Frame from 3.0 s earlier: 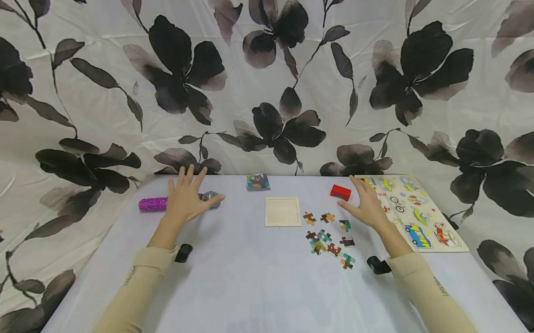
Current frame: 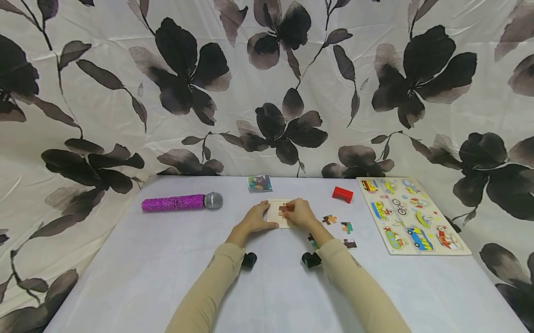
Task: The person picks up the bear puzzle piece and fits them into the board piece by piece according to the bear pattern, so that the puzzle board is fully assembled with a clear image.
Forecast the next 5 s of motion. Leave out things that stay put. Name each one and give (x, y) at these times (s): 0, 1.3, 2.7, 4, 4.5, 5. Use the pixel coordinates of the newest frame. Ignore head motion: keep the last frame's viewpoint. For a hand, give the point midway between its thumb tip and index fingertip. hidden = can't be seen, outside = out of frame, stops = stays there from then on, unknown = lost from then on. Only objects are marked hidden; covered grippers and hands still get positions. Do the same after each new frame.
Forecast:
tan and dark brown jigsaw piece: (330, 219) (330, 219) (330, 218) (331, 201) (322, 199) (319, 197)
right hand: (276, 208) (274, 211) (322, 218) (320, 203) (317, 196) (311, 196)

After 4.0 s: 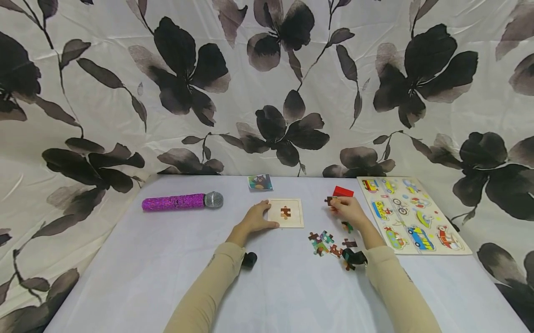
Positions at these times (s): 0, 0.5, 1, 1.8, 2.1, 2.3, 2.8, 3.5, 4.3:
tan and dark brown jigsaw piece: (331, 201) (322, 199) (320, 197) (313, 200) (299, 210) (287, 216) (284, 218) stops
right hand: (321, 202) (317, 196) (311, 196) (305, 196) (291, 206) (281, 214) (276, 217) (277, 222) (278, 222)

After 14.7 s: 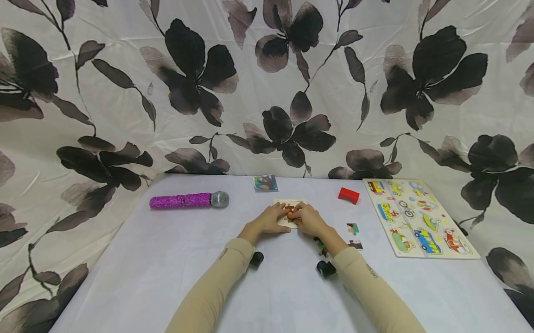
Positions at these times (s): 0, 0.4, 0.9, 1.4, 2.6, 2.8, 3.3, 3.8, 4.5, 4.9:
teal and tan jigsaw piece: (353, 228) (353, 228) (353, 228) (353, 228) (354, 227) (354, 226) (334, 210) (315, 203) (305, 199) (301, 203)
left hand: (284, 218) (283, 221) (282, 224) (281, 228) (280, 223) (274, 220) (273, 220) unknown
right hand: (283, 219) (287, 217) (288, 223) (304, 217) (343, 228) (342, 226) (328, 205) (307, 197) (301, 195) (295, 201)

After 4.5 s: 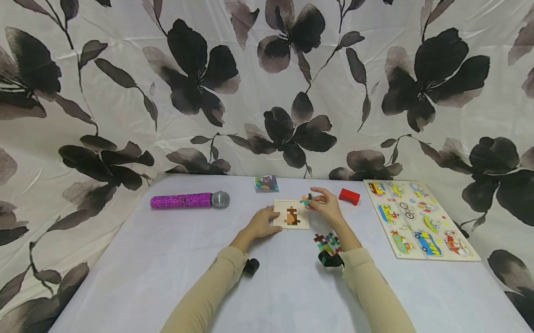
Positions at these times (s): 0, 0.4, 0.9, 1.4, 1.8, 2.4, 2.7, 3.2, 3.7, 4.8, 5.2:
teal and tan jigsaw piece: (306, 200) (302, 204) (296, 206) (282, 212) (281, 215) (279, 215) (279, 218) stops
right hand: (301, 196) (296, 201) (290, 202) (279, 212) (278, 212) (286, 218) stops

